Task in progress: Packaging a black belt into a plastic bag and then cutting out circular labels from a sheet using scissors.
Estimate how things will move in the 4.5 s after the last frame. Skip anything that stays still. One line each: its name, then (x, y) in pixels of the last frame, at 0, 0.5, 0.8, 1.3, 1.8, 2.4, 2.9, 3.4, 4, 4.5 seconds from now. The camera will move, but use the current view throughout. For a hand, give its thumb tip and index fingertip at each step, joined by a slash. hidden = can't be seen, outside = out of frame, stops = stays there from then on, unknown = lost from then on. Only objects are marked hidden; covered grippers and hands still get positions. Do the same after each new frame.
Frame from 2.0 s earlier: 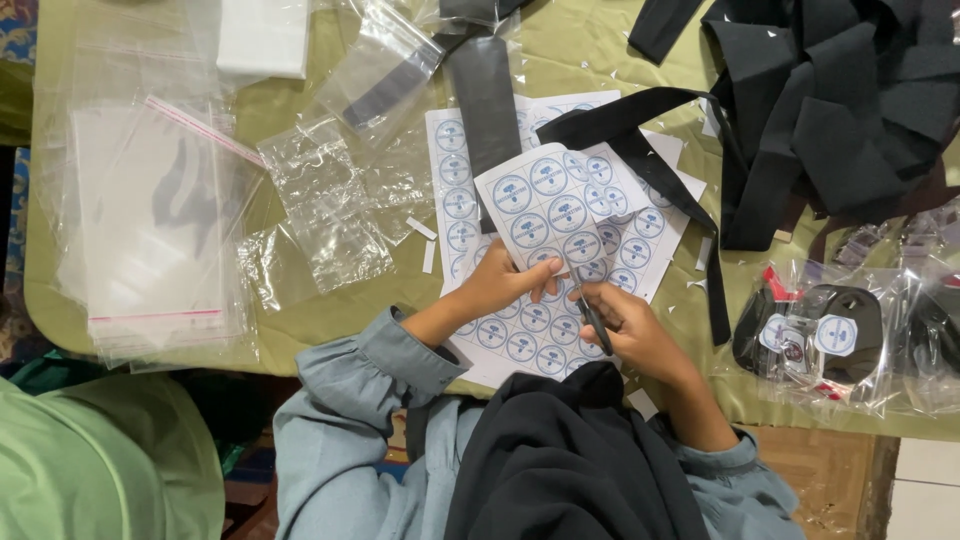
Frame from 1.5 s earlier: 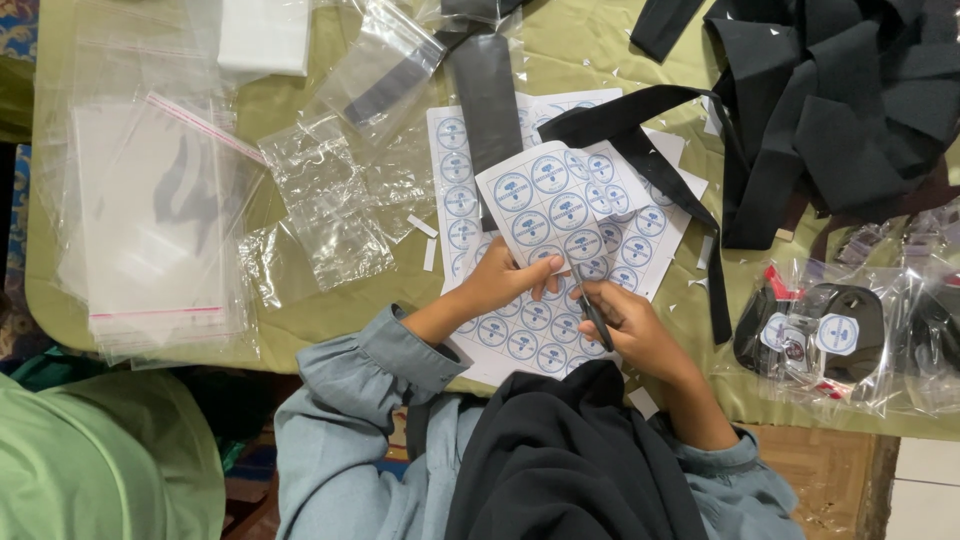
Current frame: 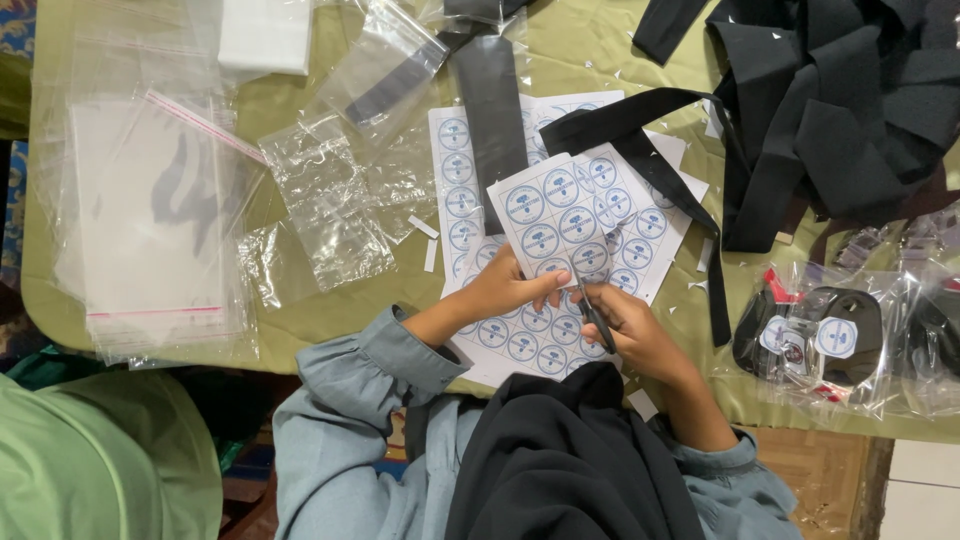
black-handled scissors: (590, 310) (591, 309) (591, 311) (596, 321) (613, 310) (625, 320) (617, 316) (613, 303) stops
partly cut sheet of round blue labels: (554, 222) (558, 225) (553, 226) (558, 236) (580, 223) (574, 219) (583, 214) (575, 209) stops
left hand: (569, 274)/(563, 294) (577, 282)/(568, 299) (559, 256)/(555, 258) (517, 223)/(540, 209) (559, 267)/(559, 240) (538, 240)/(549, 222) (557, 267)/(563, 249) (555, 259)/(557, 240) stops
right hand: (581, 328)/(577, 297) (579, 330)/(575, 293) (579, 332)/(575, 296) (584, 341)/(584, 307) (606, 331)/(592, 294) (625, 327)/(603, 259) (612, 319)/(592, 274) (606, 310)/(600, 264) (612, 312)/(598, 273) (611, 311)/(598, 272)

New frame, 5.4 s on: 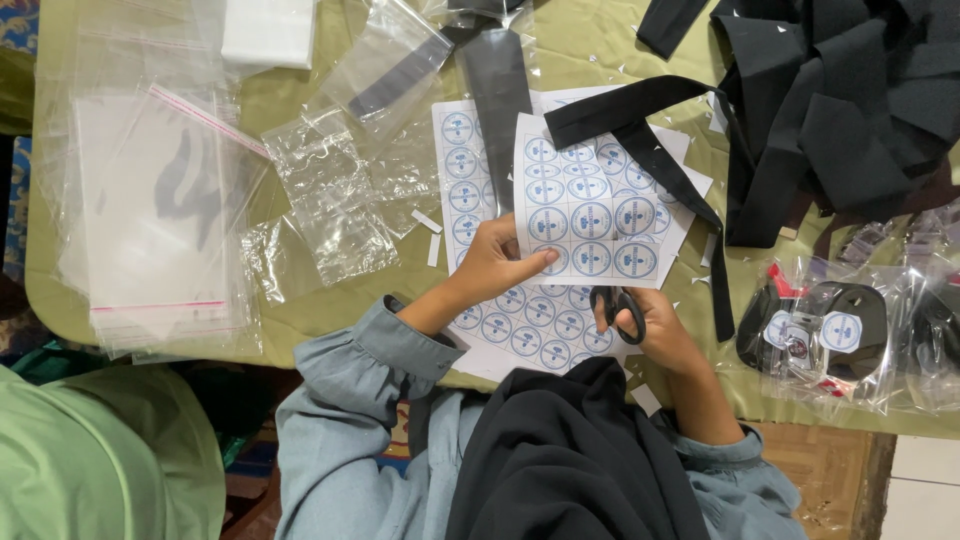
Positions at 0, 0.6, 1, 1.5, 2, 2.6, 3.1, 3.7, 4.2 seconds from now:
left hand: (560, 253)/(564, 233) (558, 257)/(563, 236) (559, 257)/(562, 234) (559, 257)/(562, 236) (561, 257)/(564, 240) (561, 260)/(562, 248) (564, 257)/(565, 249) (542, 227)/(547, 238) (555, 224)/(555, 243)
right hand: (618, 313)/(598, 266) (611, 307)/(594, 265) (614, 304)/(597, 274) (609, 301)/(599, 280) (609, 302)/(600, 292) (610, 297)/(600, 294) (606, 294)/(598, 295) (595, 297)/(593, 302) (596, 300)/(592, 298)

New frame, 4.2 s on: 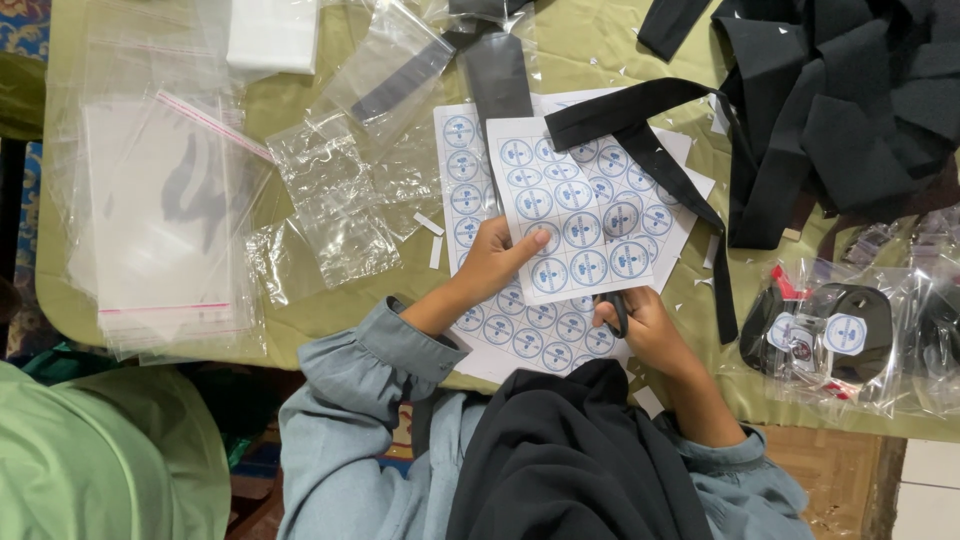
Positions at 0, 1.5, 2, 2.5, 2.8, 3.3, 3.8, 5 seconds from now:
right hand: (597, 302)/(594, 300) (601, 300)/(598, 321) (601, 299)/(596, 320) (595, 301)/(596, 326) (600, 303)/(600, 310) (602, 305)/(598, 309) (591, 306)/(600, 314) (595, 311)/(606, 306)

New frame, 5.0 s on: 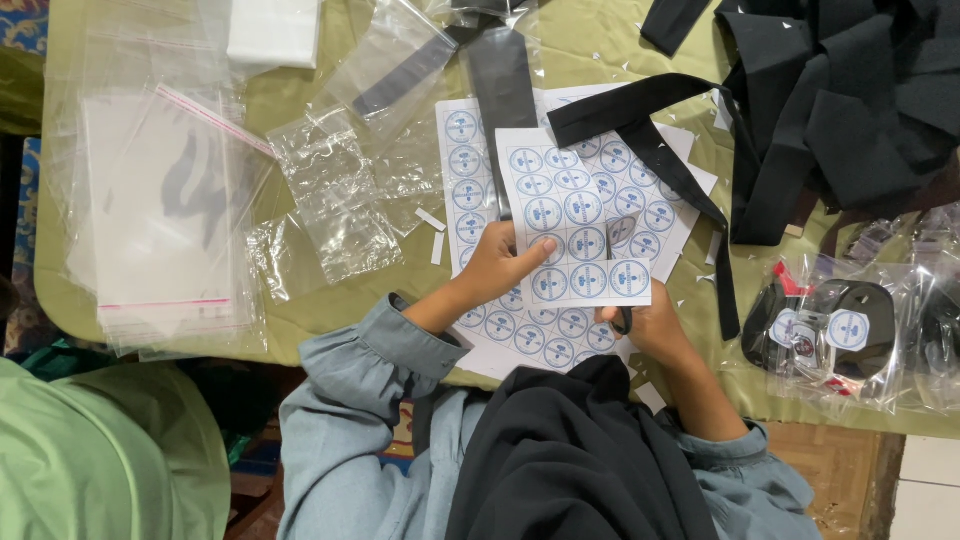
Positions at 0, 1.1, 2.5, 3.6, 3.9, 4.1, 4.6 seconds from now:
black-handled scissors: (622, 318) (640, 267) (650, 238) (586, 243) (593, 237) (603, 227) (589, 256)
partly cut sheet of round blue labels: (567, 220) (535, 226) (409, 132) (430, 138) stops
single round blue label: hidden hidden hidden (562, 244) (564, 235) (555, 219) (566, 226)
left hand: (562, 237)/(558, 258) (526, 242)/(531, 238) (404, 141)/(369, 109) (568, 251)/(569, 222) (557, 237)/(567, 214) (538, 217)/(555, 210) (562, 241)/(569, 218)
right hand: (596, 308)/(608, 303) (647, 292)/(656, 260) (617, 247)/(647, 220) (560, 262)/(569, 229) (565, 255)/(574, 218) (583, 240)/(588, 209) (598, 261)/(560, 255)

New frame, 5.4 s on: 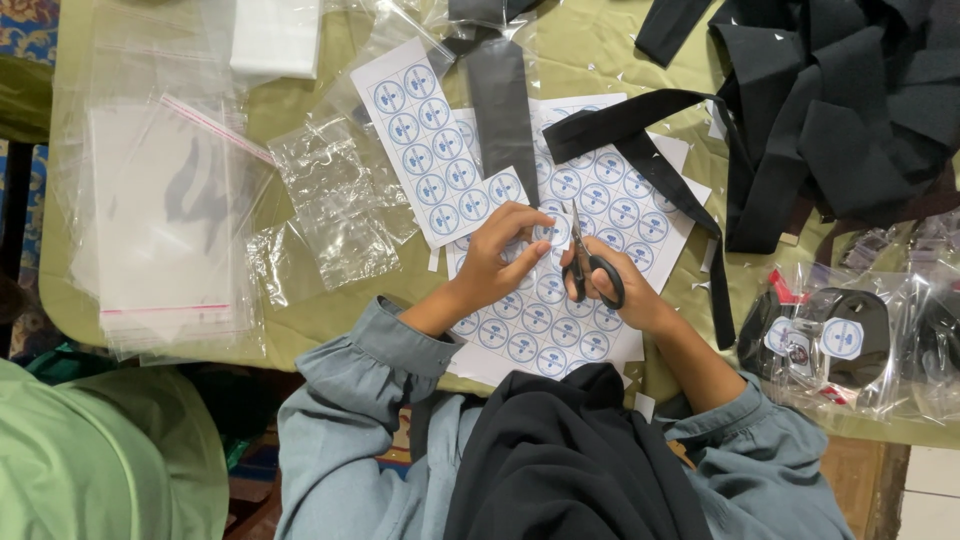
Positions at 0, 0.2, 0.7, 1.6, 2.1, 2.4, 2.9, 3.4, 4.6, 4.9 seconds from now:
single round blue label: (552, 229) (552, 230) (551, 228) (538, 226) (545, 240) (533, 225) (544, 229) (543, 230) (533, 238) (531, 240)
left hand: (547, 238)/(555, 220) (547, 238)/(556, 218) (545, 239)/(553, 216) (525, 222)/(528, 197) (541, 236)/(540, 227) (528, 227)/(533, 242) (540, 235)/(540, 254) (542, 238)/(541, 255) (537, 234)/(542, 234) (542, 239)/(535, 251)
right hand: (591, 272)/(558, 262) (590, 271)/(558, 263) (586, 270)/(559, 265) (572, 273)/(556, 264) (574, 268)/(558, 256) (580, 279)/(552, 260) (571, 287)/(552, 265) (571, 281)/(554, 263) (562, 281)/(551, 262) (563, 281)/(554, 259)

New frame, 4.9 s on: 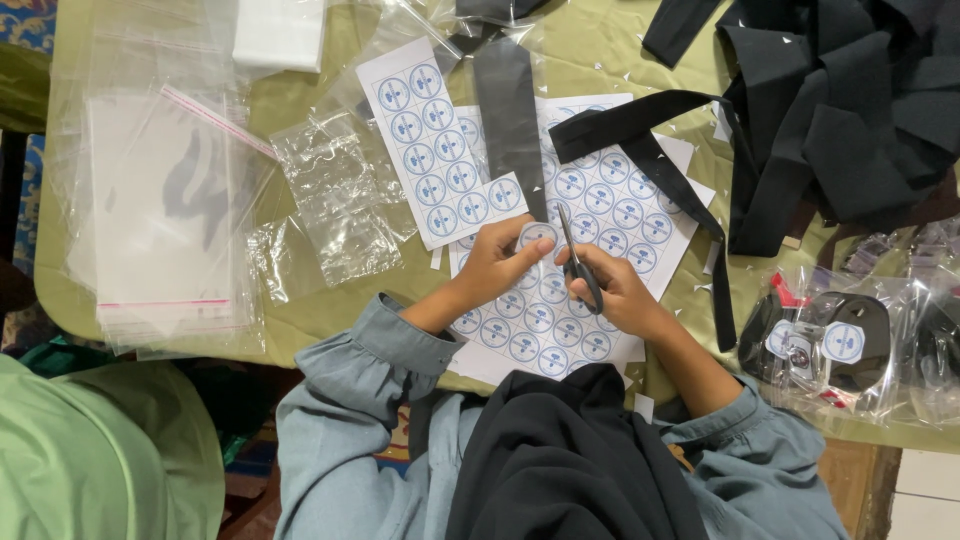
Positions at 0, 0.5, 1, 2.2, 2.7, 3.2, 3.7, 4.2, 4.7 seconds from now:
black-handled scissors: (576, 264) (604, 260) (616, 257) (579, 285) (578, 283) (576, 283) (574, 281) (590, 264) (578, 275)
single round blue label: (537, 240) (561, 264) (563, 258) (546, 236) (550, 242) (549, 240) (546, 238) (554, 239) (538, 229)
left hand: (548, 239)/(541, 250) (572, 268)/(575, 262) (565, 265)/(560, 270) (550, 242)/(545, 252) (554, 248)/(551, 257) (554, 243)/(552, 255) (551, 239)/(546, 255) (556, 249)/(554, 232) (544, 228)/(547, 260)
right hand: (568, 282)/(559, 259) (561, 268)/(583, 250) (574, 263)/(597, 241) (561, 305)/(561, 279) (559, 301)/(561, 277) (559, 297)/(561, 277) (556, 296)/(558, 276) (558, 279)/(573, 251) (561, 297)/(559, 272)

